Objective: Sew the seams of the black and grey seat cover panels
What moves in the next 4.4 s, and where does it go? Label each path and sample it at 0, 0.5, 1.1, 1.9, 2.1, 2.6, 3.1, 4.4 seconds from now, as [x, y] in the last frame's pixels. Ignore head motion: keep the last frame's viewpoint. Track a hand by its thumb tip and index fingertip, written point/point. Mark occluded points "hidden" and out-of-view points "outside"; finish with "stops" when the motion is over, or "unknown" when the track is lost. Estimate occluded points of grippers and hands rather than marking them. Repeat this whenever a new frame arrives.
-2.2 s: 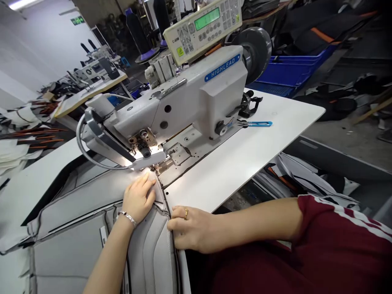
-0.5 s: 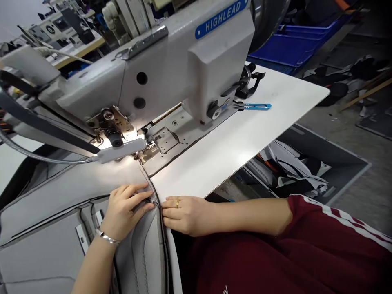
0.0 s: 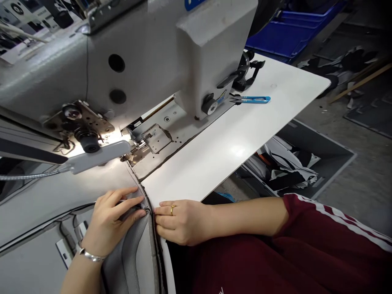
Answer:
grey seat cover panel with black edging: [73, 233] [81, 224] [83, 221] [60, 251] [55, 256] [53, 251] [56, 255] [57, 245]
long light grey edge strip: [167, 265] [168, 261] [167, 260] [175, 279] [173, 277] [174, 271] [177, 266] [171, 253]
left hand: [142, 208]/[142, 199] [142, 207]/[142, 198] [143, 206]/[143, 199] [128, 180]/[129, 167] [129, 179]/[131, 168] [120, 180]/[133, 170] [126, 176]/[133, 172] [127, 177]/[130, 167]
right hand: [161, 233]/[164, 227] [162, 232]/[166, 227] [161, 231]/[166, 227] [157, 227]/[165, 233] [158, 226]/[167, 232] [159, 225]/[166, 231] [162, 218]/[171, 223] [152, 216]/[160, 217]

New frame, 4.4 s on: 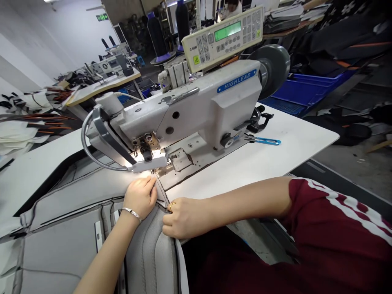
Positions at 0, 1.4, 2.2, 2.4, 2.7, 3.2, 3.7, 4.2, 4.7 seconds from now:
grey seat cover panel with black edging: [101, 225] [103, 207] [103, 203] [102, 207] [103, 206] [104, 199] [108, 203] [107, 199] [105, 193]
long light grey edge strip: [183, 265] [177, 257] [175, 257] [176, 260] [176, 266] [172, 256] [174, 260] [172, 252] [167, 238]
left hand: [154, 185]/[157, 179] [155, 182]/[150, 179] [154, 182]/[155, 177] [154, 184]/[155, 179] [158, 202]/[161, 191] [158, 187]/[160, 183] [163, 212]/[165, 198] [160, 199]/[161, 190] [156, 188]/[159, 181]
right hand: [170, 224]/[176, 228] [171, 233]/[180, 234] [171, 230]/[179, 231] [169, 231]/[176, 232] [172, 231]/[179, 234] [167, 225]/[174, 227] [170, 222]/[175, 227] [170, 216]/[174, 222] [169, 215]/[163, 210]

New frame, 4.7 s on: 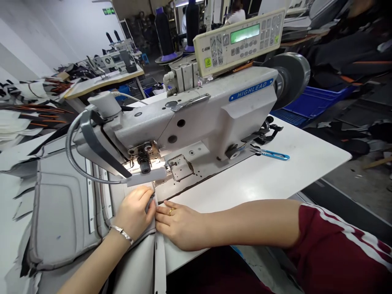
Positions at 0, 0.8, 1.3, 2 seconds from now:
grey seat cover panel with black edging: [93, 204] [92, 205] [84, 204] [80, 196]
long light grey edge strip: [160, 257] [165, 290] outside [160, 264]
left hand: [151, 199]/[155, 191] [81, 239]/[97, 220] [80, 253]/[85, 258] [122, 204]/[148, 190]
right hand: [164, 232]/[158, 225] outside/[127, 281] [111, 284]/[115, 263] [163, 242]/[167, 246]

